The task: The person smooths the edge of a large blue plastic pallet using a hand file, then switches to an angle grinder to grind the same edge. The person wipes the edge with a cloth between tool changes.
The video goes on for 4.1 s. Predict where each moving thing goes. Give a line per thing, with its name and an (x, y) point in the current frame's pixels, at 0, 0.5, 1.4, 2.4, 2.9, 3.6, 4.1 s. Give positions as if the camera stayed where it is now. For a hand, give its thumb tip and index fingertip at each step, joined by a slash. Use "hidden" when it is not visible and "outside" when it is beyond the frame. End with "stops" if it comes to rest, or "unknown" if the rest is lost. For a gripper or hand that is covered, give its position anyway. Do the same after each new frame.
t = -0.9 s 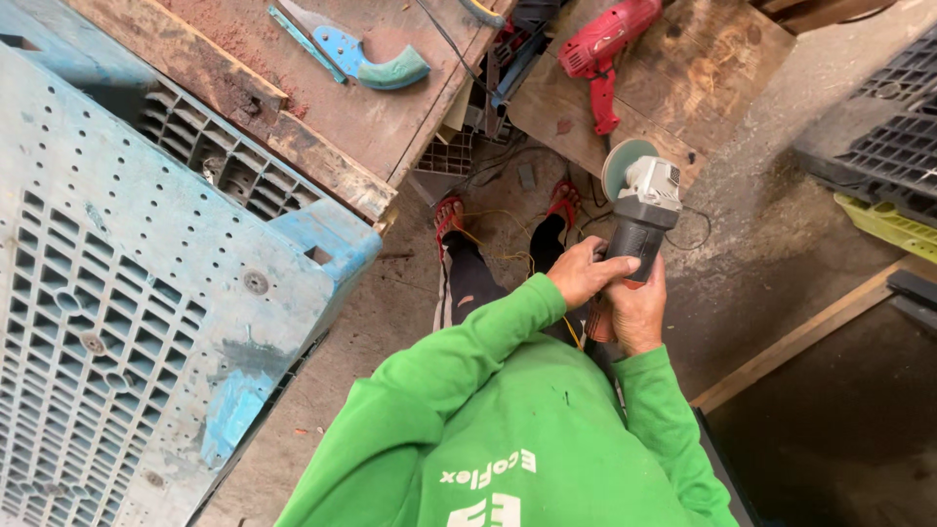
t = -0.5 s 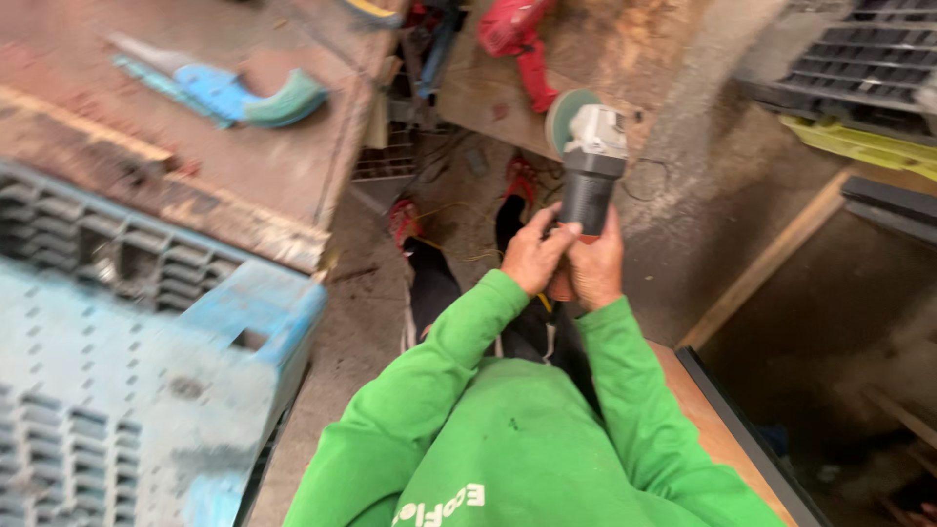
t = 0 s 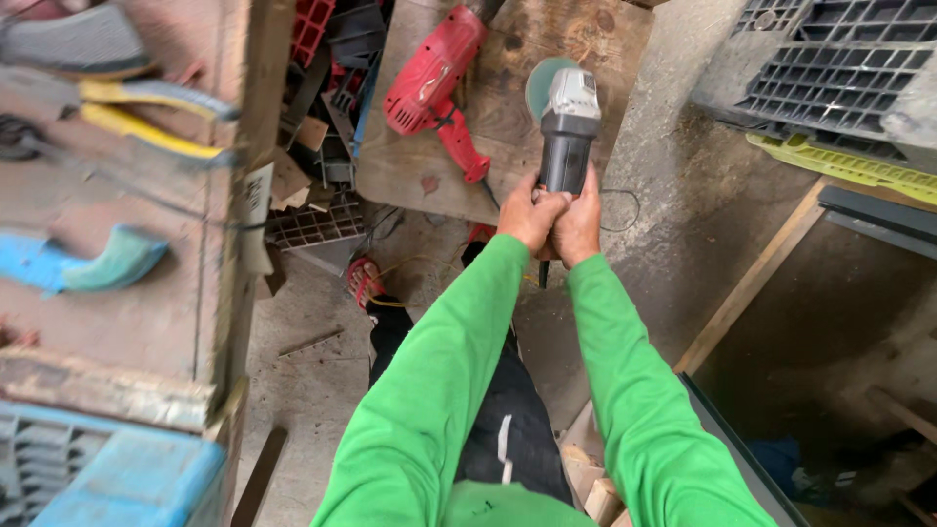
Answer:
black and silver angle grinder: (567, 139) (595, 59) (586, 47) outside stops
left hand: (566, 201)/(544, 177) (585, 141)/(560, 121) (582, 132)/(553, 109) (294, 514)/(289, 471) outside outside outside
right hand: (538, 190)/(568, 152) (543, 143)/(587, 104) (544, 131)/(586, 93) (144, 524)/(127, 480) unknown

